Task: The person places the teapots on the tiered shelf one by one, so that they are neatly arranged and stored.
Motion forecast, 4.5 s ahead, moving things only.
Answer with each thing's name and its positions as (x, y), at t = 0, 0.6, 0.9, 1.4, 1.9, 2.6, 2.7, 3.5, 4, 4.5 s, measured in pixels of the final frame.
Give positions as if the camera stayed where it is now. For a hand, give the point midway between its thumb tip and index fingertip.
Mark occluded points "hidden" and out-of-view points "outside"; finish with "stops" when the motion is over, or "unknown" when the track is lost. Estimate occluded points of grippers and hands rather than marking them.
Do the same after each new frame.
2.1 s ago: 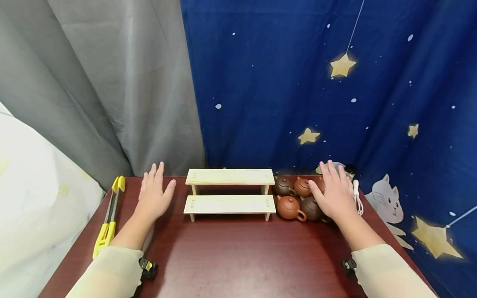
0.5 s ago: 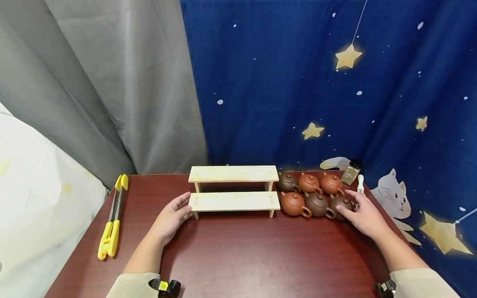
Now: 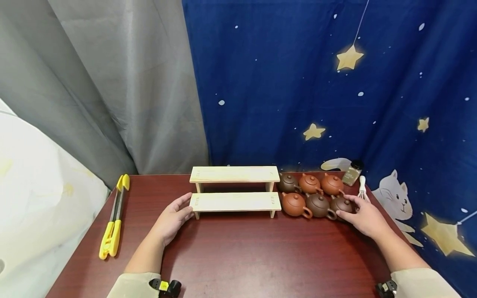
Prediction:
dark brown clay teapot: (342, 207) (343, 207) (344, 201) (314, 184) (263, 172) (210, 168) stops
right hand: (337, 205) (338, 207) (340, 200) (310, 183) (257, 171) (202, 166) (201, 166) (208, 165) (248, 181) (293, 185)

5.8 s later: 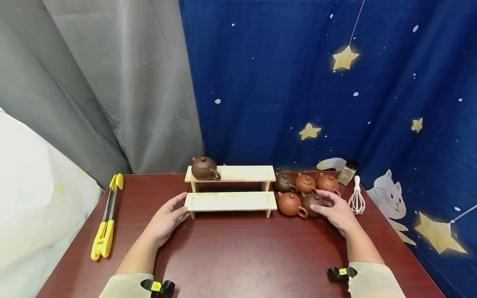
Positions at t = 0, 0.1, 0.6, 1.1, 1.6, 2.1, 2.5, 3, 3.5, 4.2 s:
dark brown clay teapot: (312, 204) (313, 204) (314, 203) (310, 195) (268, 187) (240, 169) (234, 166) stops
right hand: (310, 198) (309, 199) (308, 201) (307, 191) (265, 185) (235, 166) (228, 163) (228, 162) (233, 162) (277, 183)

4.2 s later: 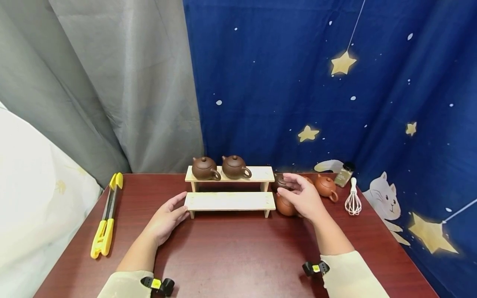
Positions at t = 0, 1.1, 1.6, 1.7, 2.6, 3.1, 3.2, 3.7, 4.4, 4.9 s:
red clay teapot: (285, 205) (287, 203) (287, 204) (287, 203) (283, 186) (266, 168) (264, 167) stops
right hand: (276, 183) (286, 199) (285, 202) (285, 202) (282, 185) (263, 166) (260, 165) (257, 163) (294, 171) (325, 173)

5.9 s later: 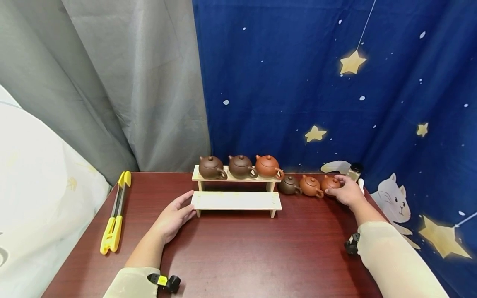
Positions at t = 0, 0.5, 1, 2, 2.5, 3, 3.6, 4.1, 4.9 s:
red clay teapot: (332, 185) (327, 183) (274, 205) (211, 195) stops
right hand: (327, 183) (321, 180) (267, 204) (204, 193) (218, 193) (271, 191) (308, 178) (306, 181) (301, 184)

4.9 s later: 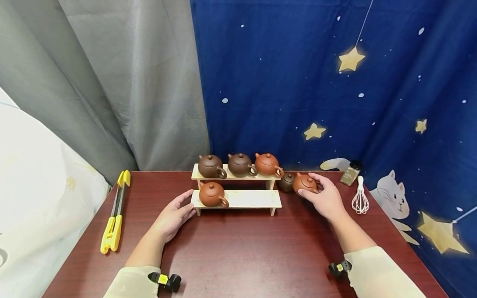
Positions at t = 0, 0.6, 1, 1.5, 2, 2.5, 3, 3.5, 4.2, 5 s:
red clay teapot: (305, 185) (265, 202) (250, 199) (242, 195) stops
right hand: (300, 182) (260, 200) (244, 198) (234, 193) (236, 191) (259, 197) (287, 191) (292, 179) (284, 180) (290, 183)

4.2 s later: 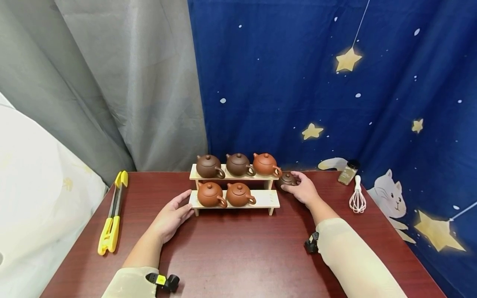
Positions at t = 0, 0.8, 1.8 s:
dark brown clay teapot: (288, 180) (292, 187) (273, 194)
right hand: (282, 180) (288, 183) (269, 193)

